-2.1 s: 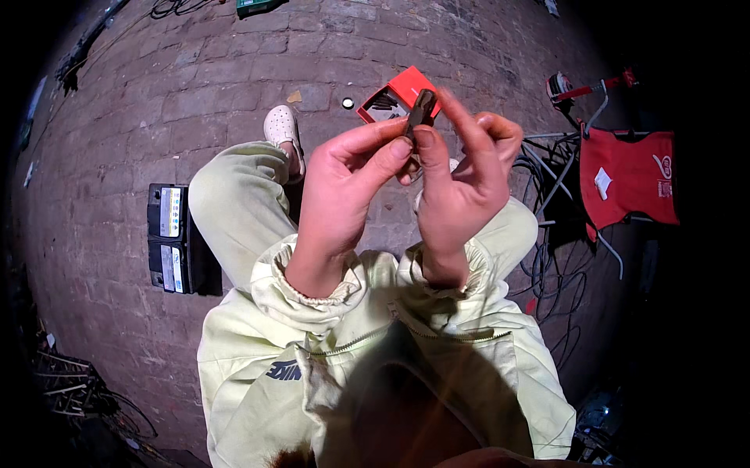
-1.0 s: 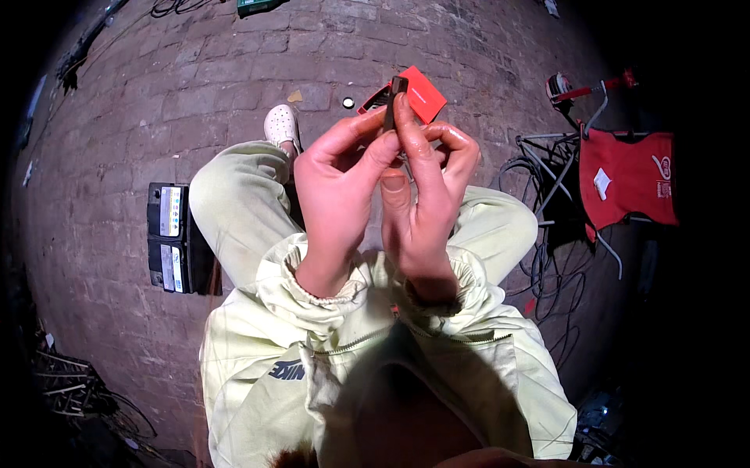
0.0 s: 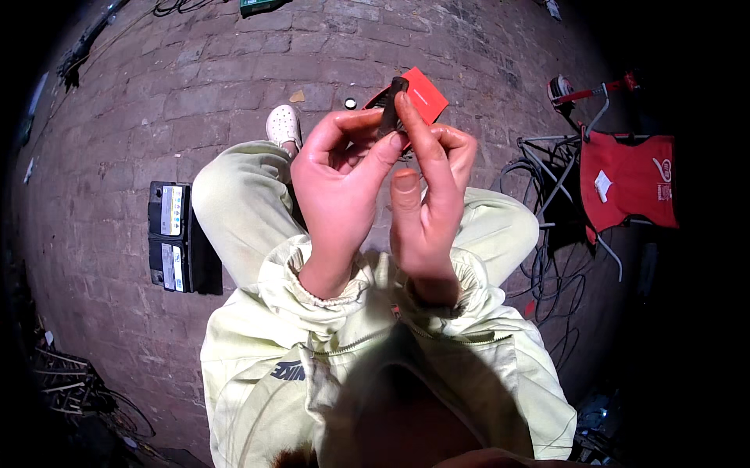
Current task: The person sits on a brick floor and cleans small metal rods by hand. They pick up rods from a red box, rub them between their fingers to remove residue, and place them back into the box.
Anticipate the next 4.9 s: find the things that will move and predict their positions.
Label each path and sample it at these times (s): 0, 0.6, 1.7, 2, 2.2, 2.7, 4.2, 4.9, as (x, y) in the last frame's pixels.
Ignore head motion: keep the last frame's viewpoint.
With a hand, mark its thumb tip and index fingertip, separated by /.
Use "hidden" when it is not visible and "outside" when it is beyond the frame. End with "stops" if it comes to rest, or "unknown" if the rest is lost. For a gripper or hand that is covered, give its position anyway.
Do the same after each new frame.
dark metal rod bit: (393, 105) (398, 105) (426, 141) (444, 147) (414, 175) (400, 167) (393, 131) (414, 147)
left hand: (398, 138)/(379, 116) (402, 137)/(384, 116) (411, 144)/(433, 150) (376, 118)/(388, 119) (402, 140)/(413, 133) (390, 128)/(403, 122) (383, 120)/(393, 116) (394, 126)/(423, 141)
right hand: (391, 173)/(408, 108) (393, 166)/(413, 101) (453, 128)/(426, 120) (467, 121)/(423, 126) (430, 141)/(392, 158) (408, 151)/(378, 162) (414, 166)/(420, 153) (430, 148)/(439, 111)

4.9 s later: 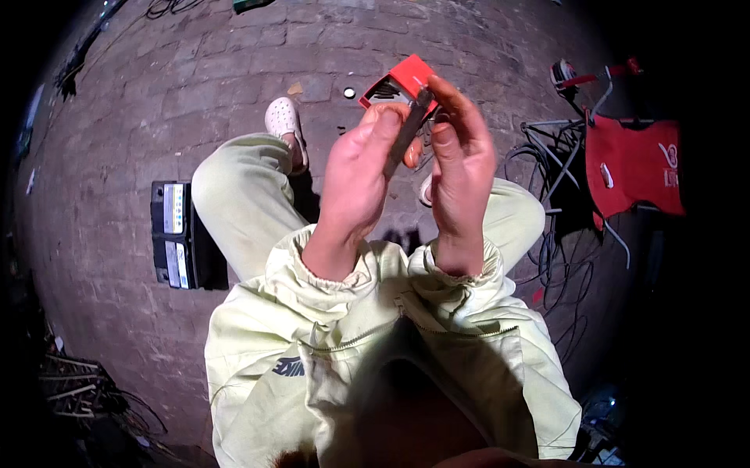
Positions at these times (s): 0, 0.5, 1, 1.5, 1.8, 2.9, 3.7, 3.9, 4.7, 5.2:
dark metal rod bit: (408, 131) (451, 138) (450, 135) (422, 134) (415, 133) (414, 115) (393, 87) hidden hidden hidden
dark metal rod bit: hidden hidden hidden hidden hidden hidden hidden hidden (343, 96) (324, 95)
left hand: (386, 111)/(417, 125) (431, 161)/(443, 146) (437, 161)/(448, 159) (410, 149)/(402, 131) (397, 148)/(394, 128) (410, 117)/(410, 125) (389, 93)/(383, 87) (391, 107)/(387, 103) (346, 97)/(344, 97) (325, 95)/(317, 94)
right hand: (424, 131)/(432, 93) (484, 130)/(455, 101) (483, 115)/(452, 94) (448, 135)/(456, 104) (444, 140)/(456, 111) (420, 109)/(425, 105) (437, 129)/(433, 127) (435, 126)/(432, 123) (360, 106)/(364, 98) (343, 106)/(352, 100)

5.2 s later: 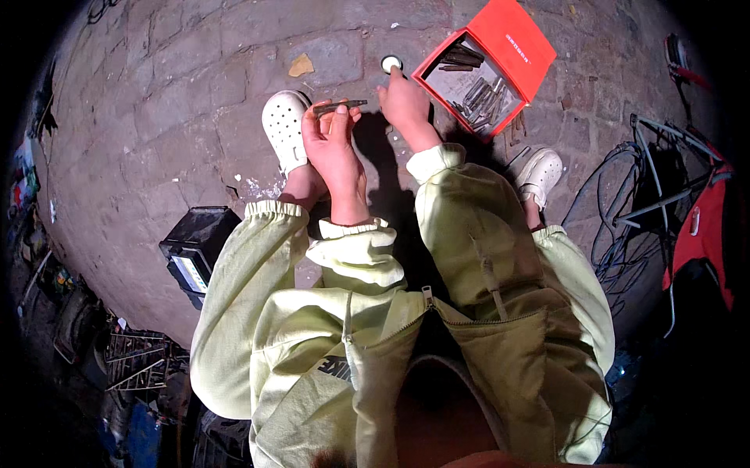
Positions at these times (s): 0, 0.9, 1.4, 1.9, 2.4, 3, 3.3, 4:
dark metal rod bit: (339, 106) outside outside outside outside outside outside outside
left hand: (338, 109)/(325, 103) outside outside outside outside outside outside outside
right hand: (380, 88)/(395, 71) outside/(504, 466) outside outside outside outside outside outside

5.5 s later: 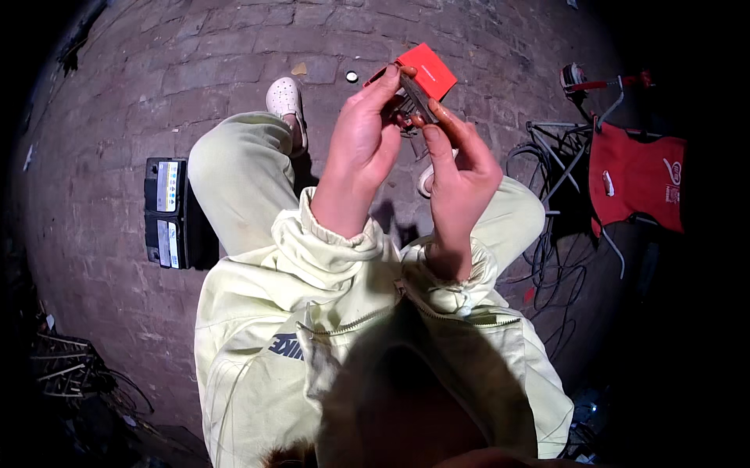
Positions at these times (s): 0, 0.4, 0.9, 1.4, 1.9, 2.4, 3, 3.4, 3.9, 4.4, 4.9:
dark metal rod bit: (416, 97) (421, 93) (419, 102) (422, 118) hidden hidden hidden hidden hidden hidden hidden
grey metal rod bit: hidden hidden hidden hidden hidden hidden (441, 105) (476, 92) (400, 138) (390, 164) (386, 141)
left hand: (386, 68)/(408, 73) (407, 76)/(422, 74) (419, 92)/(429, 92) (421, 116)/(433, 106) (400, 85)/(399, 83) (397, 102)/(392, 99) (434, 102)/(434, 101) (467, 95)/(466, 84) (400, 138)/(413, 125) (366, 148)/(385, 160) (347, 125)/(374, 115)
right hand: (429, 132)/(436, 105) (427, 120)/(434, 94) (425, 116)/(418, 102) (412, 114)/(407, 109) (429, 121)/(419, 116) (430, 123)/(422, 118) (443, 101)/(440, 99) (496, 102)/(492, 91) (417, 154)/(403, 146) (402, 197)/(418, 178) (395, 168)/(419, 149)

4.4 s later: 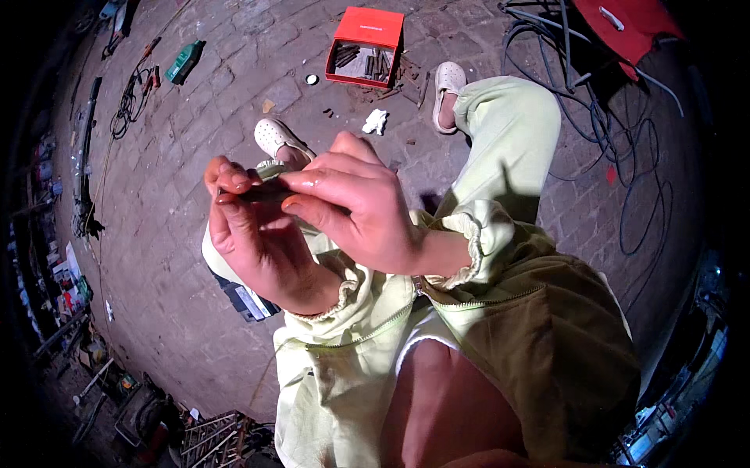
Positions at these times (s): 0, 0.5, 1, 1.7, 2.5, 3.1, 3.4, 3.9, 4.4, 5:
grey metal rod bit: (255, 193) (253, 172) (267, 155) (280, 122) (326, 179) (318, 161) (328, 148) (240, 142) (265, 130) (268, 122)
left hand: (228, 200)/(253, 191) (221, 186)/(236, 160) (229, 162)/(255, 146) (295, 138)/(298, 126) (332, 190)/(349, 179) (326, 176)/(333, 168) (343, 167)/(335, 156) (234, 142)/(247, 130) (260, 129)/(271, 125) (266, 121)/(278, 118)
right hand: (288, 206)/(293, 180) (279, 182)/(276, 158) (279, 170)/(275, 163) (321, 126)/(315, 104) (320, 147)/(310, 139) (317, 145)/(309, 129) (320, 130)/(317, 124) (314, 88)/(314, 81) (316, 97)/(319, 80) (310, 66)/(296, 77)

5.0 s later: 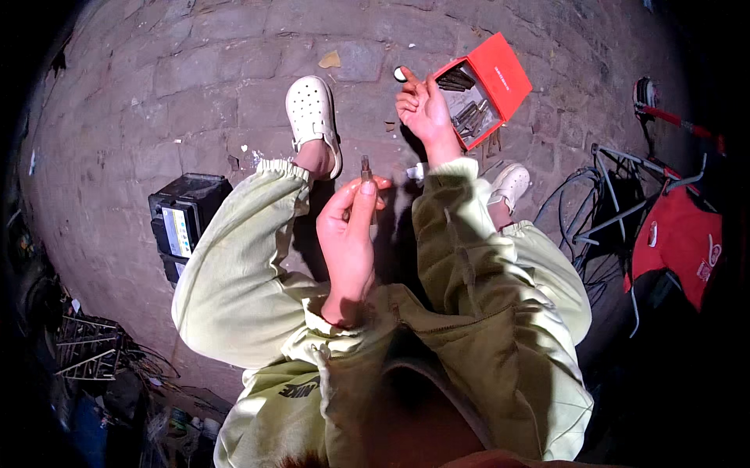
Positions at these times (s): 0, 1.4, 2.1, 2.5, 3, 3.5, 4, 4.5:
grey metal rod bit: (367, 181) (452, 460) outside outside outside (434, 451) (484, 441) (433, 420)
left hand: (368, 183)/(383, 184) (435, 458)/(446, 445) (439, 465)/outside outside/(443, 466) outside (445, 450)/(446, 456) (452, 449)/(438, 463) (433, 445)/(447, 425)
right hand: (429, 74)/(404, 72) outside/(455, 462) outside outside outside (494, 462)/(481, 453) (504, 448)/(475, 433) (448, 416)/(421, 402)

